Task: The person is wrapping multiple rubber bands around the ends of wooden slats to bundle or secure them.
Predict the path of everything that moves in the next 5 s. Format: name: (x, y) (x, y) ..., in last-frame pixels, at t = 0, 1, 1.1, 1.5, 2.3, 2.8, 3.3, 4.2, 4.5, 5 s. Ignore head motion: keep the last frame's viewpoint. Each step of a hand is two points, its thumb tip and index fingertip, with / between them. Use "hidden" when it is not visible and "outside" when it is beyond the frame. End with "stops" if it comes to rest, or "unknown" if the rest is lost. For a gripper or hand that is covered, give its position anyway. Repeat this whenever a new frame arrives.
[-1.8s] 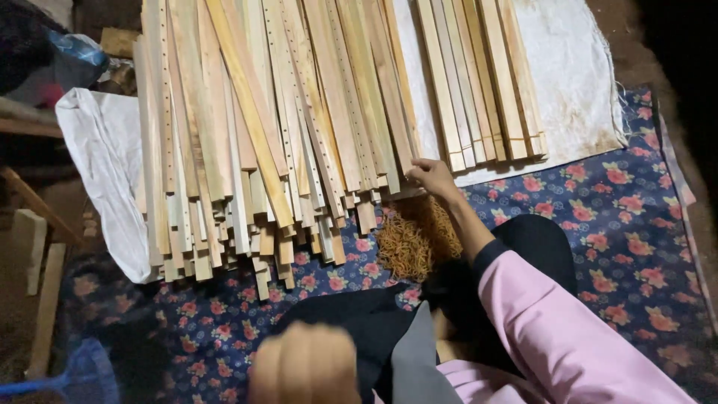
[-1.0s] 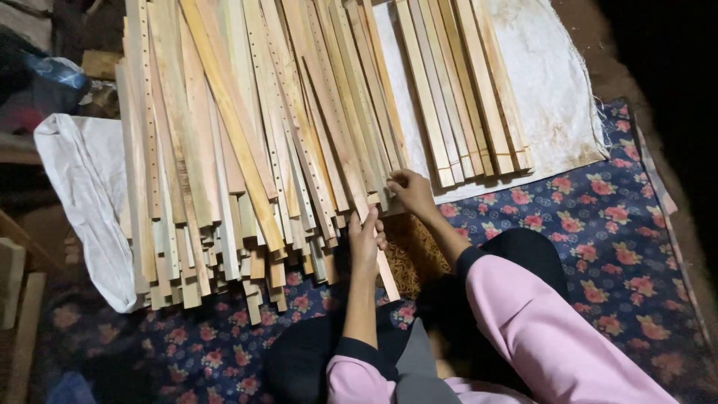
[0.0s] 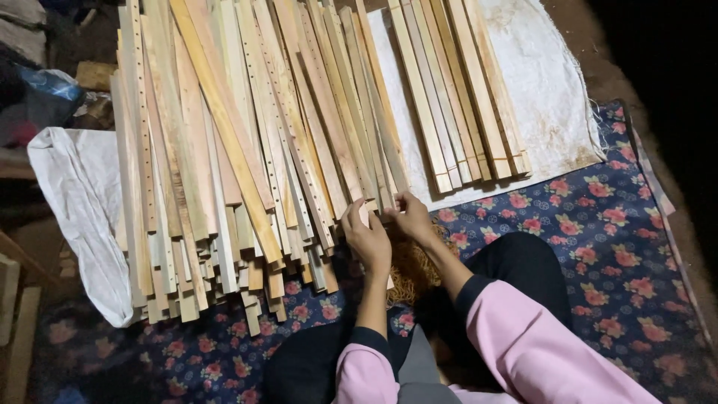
pair of pale yellow-green wooden slats: (359, 112) (371, 112) (377, 121) (386, 169) (386, 280) (346, 357) (346, 364) (343, 363) (343, 368) (345, 371)
pair of pinkish wooden slats: (342, 151) (331, 134) stops
left hand: (371, 214)/(363, 200) (381, 158)/(374, 158) (387, 161)/(385, 166) (402, 203)/(387, 205) (331, 395)/(329, 355) (380, 325)/(368, 300) (393, 330)/(383, 305) (428, 283)/(410, 270) (437, 277)/(424, 287) (430, 274)/(421, 282)
right hand: (384, 211)/(394, 201) (408, 201)/(412, 185) (410, 217)/(414, 198) (420, 244)/(417, 248) (406, 243)/(396, 225) (410, 270)/(407, 258) (465, 245)/(452, 226) (454, 252)/(447, 238) (466, 231)/(442, 231) (403, 216)/(407, 217)

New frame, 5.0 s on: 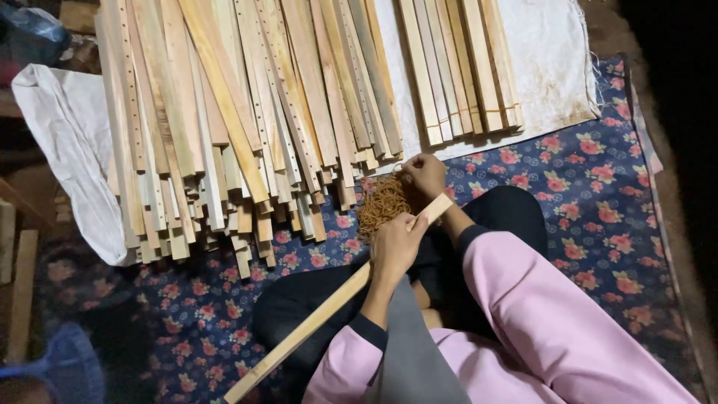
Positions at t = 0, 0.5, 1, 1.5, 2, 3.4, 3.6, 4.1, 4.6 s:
pair of pale yellow-green wooden slats: (337, 301) (332, 298) (328, 306) (327, 308) (327, 311) (379, 134) (388, 132) (400, 147) (416, 129)
tan rubber band: (402, 171) (453, 194) (453, 197) (424, 213) (442, 226) (430, 262) (426, 262) (424, 276) (370, 313)
left hand: (426, 216)/(417, 226) (426, 217)/(415, 225) (426, 226)/(416, 235) (412, 223)/(410, 230) (411, 227)/(408, 231) (428, 190)/(420, 173) (428, 189)/(424, 188) (433, 199)/(428, 205) (417, 201)/(408, 192)
right hand: (402, 168)/(407, 169) (459, 189)/(453, 180) (466, 194)/(465, 178) (428, 232)/(428, 229) (481, 237)/(477, 207) (428, 280)/(424, 270) (421, 270)/(418, 269) (416, 291)/(415, 284) (408, 264)/(402, 242)

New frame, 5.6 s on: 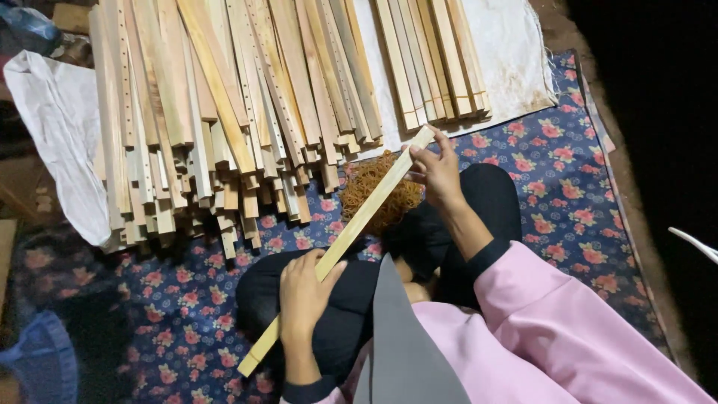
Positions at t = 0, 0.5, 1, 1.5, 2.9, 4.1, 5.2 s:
pair of pale yellow-green wooden slats: (338, 251) (309, 282) (303, 260) (297, 271) (295, 289) (245, 284) (387, 99)
tan rubber band: (255, 358) hidden hidden hidden hidden (98, 323) hidden
tan rubber band: hidden hidden (399, 165) (367, 205) (364, 189) (404, 239) (420, 224)
left hand: (342, 266)/(322, 256) (376, 209)/(374, 217) (380, 206)/(376, 217) (368, 210)/(356, 200) (365, 212)/(357, 208) (373, 256)/(373, 245) (420, 211)/(407, 201)
right hand: (416, 149)/(428, 126) (422, 165)/(405, 170) (399, 169)/(402, 166) (369, 216)/(372, 209) (401, 222)/(406, 231) (414, 253)/(399, 240) (408, 234)/(407, 226)

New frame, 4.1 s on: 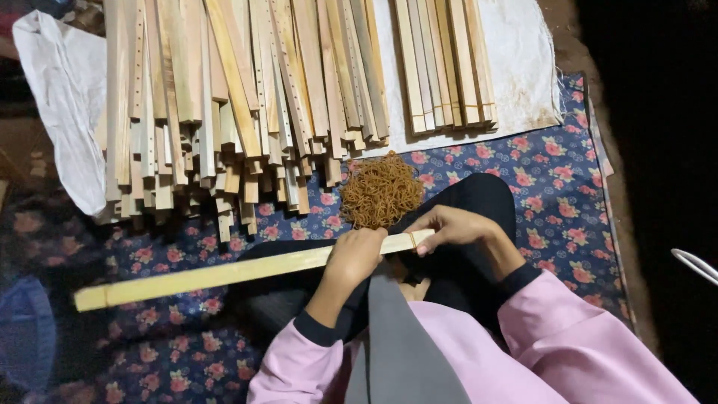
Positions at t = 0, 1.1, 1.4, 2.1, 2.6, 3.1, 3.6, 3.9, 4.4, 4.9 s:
pair of pale yellow-green wooden slats: (256, 269) (410, 99) (437, 58) (462, 8) (459, 6) (458, 29) stops
pair of pinkish wooden slats: (328, 67) (328, 67) (328, 67) (328, 67) (328, 67) (328, 67) (337, 64) (336, 104) (279, 130) (287, 137)
tan rubber band: (107, 296) hidden hidden outside stops
tan rubber band: (413, 239) (430, 225) (451, 189) hidden hidden (465, 102) stops
left hand: (377, 254)/(377, 243) (427, 213)/(414, 203) (445, 200)/(436, 190) (455, 117)/(443, 101) (452, 115)/(440, 103) (383, 192)/(382, 185) (357, 204)/(352, 192) (361, 191)/(347, 180) (322, 196)/(314, 185) (319, 207)/(313, 196)
right hand: (419, 254)/(405, 241) (414, 235)/(412, 227) (433, 207)/(446, 180) (457, 119)/(463, 103) (451, 112)/(457, 92) (384, 153)/(383, 150) (349, 163)/(354, 153) (356, 221)/(357, 203) (311, 133)/(325, 119) (336, 126)/(329, 124)

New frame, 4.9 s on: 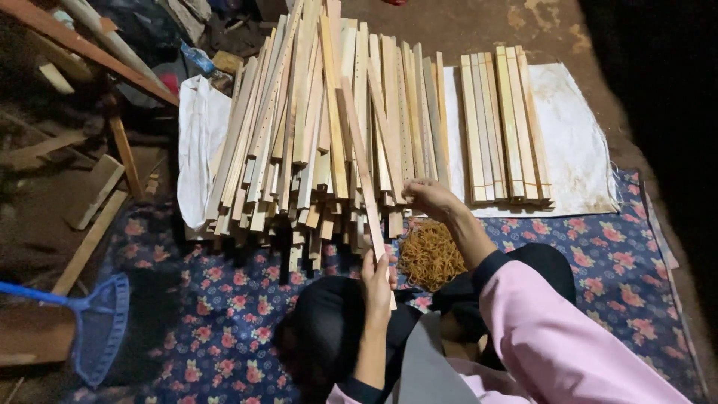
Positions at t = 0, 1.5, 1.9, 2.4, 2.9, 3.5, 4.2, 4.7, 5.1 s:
pair of pinkish wooden slats: (367, 193) (422, 253) (382, 281) (382, 293) (386, 294) (383, 296) (378, 299) (371, 312) (381, 307)
left hand: (384, 255)/(379, 246) (389, 336)/(387, 314) (392, 298)/(374, 266) (407, 276)/(394, 256) (416, 278)/(405, 265) (413, 285)/(403, 270) (409, 284)/(400, 269) (450, 245)/(442, 256) (451, 247)/(448, 259)
right hand: (407, 190)/(400, 189) (450, 180)/(438, 182) (420, 227)/(419, 219) (457, 231)/(440, 227) (467, 231)/(438, 226) (466, 224)/(476, 212) (475, 208)/(475, 205) (465, 226)/(461, 225) (473, 227)/(474, 227)

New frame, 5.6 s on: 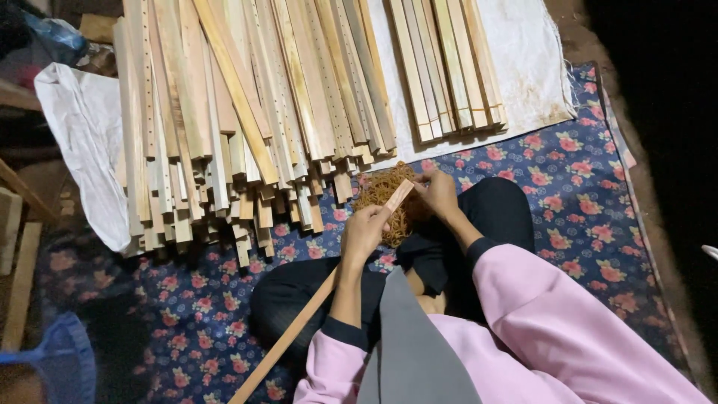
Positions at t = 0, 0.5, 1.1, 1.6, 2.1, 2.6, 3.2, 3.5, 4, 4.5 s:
pair of pinkish wooden slats: (320, 295) (313, 306) (313, 314) (328, 324) (246, 329) (239, 154) (365, 134) (402, 112) (351, 257) (335, 308)
tan rubber band: (417, 186) (415, 190) (382, 233) (403, 230) (400, 265) (404, 266) (408, 267) (359, 303) (268, 370) hidden
left hand: (391, 209)/(391, 220) (390, 221)/(390, 232) (371, 228)/(372, 231) (394, 249)/(390, 247) (397, 274)/(387, 273) (428, 204)/(417, 178) (391, 159)/(396, 194) (388, 197)/(378, 203) (334, 292)/(320, 288) (411, 248)/(390, 224)
right hand: (413, 186)/(416, 182) (428, 190)/(419, 170) (405, 273)/(412, 272) (417, 221)/(413, 201) (406, 261)/(402, 246) (409, 259)/(399, 255) (417, 250)/(400, 262) (441, 195)/(426, 174) (452, 131)/(448, 111) (431, 202)/(435, 187)

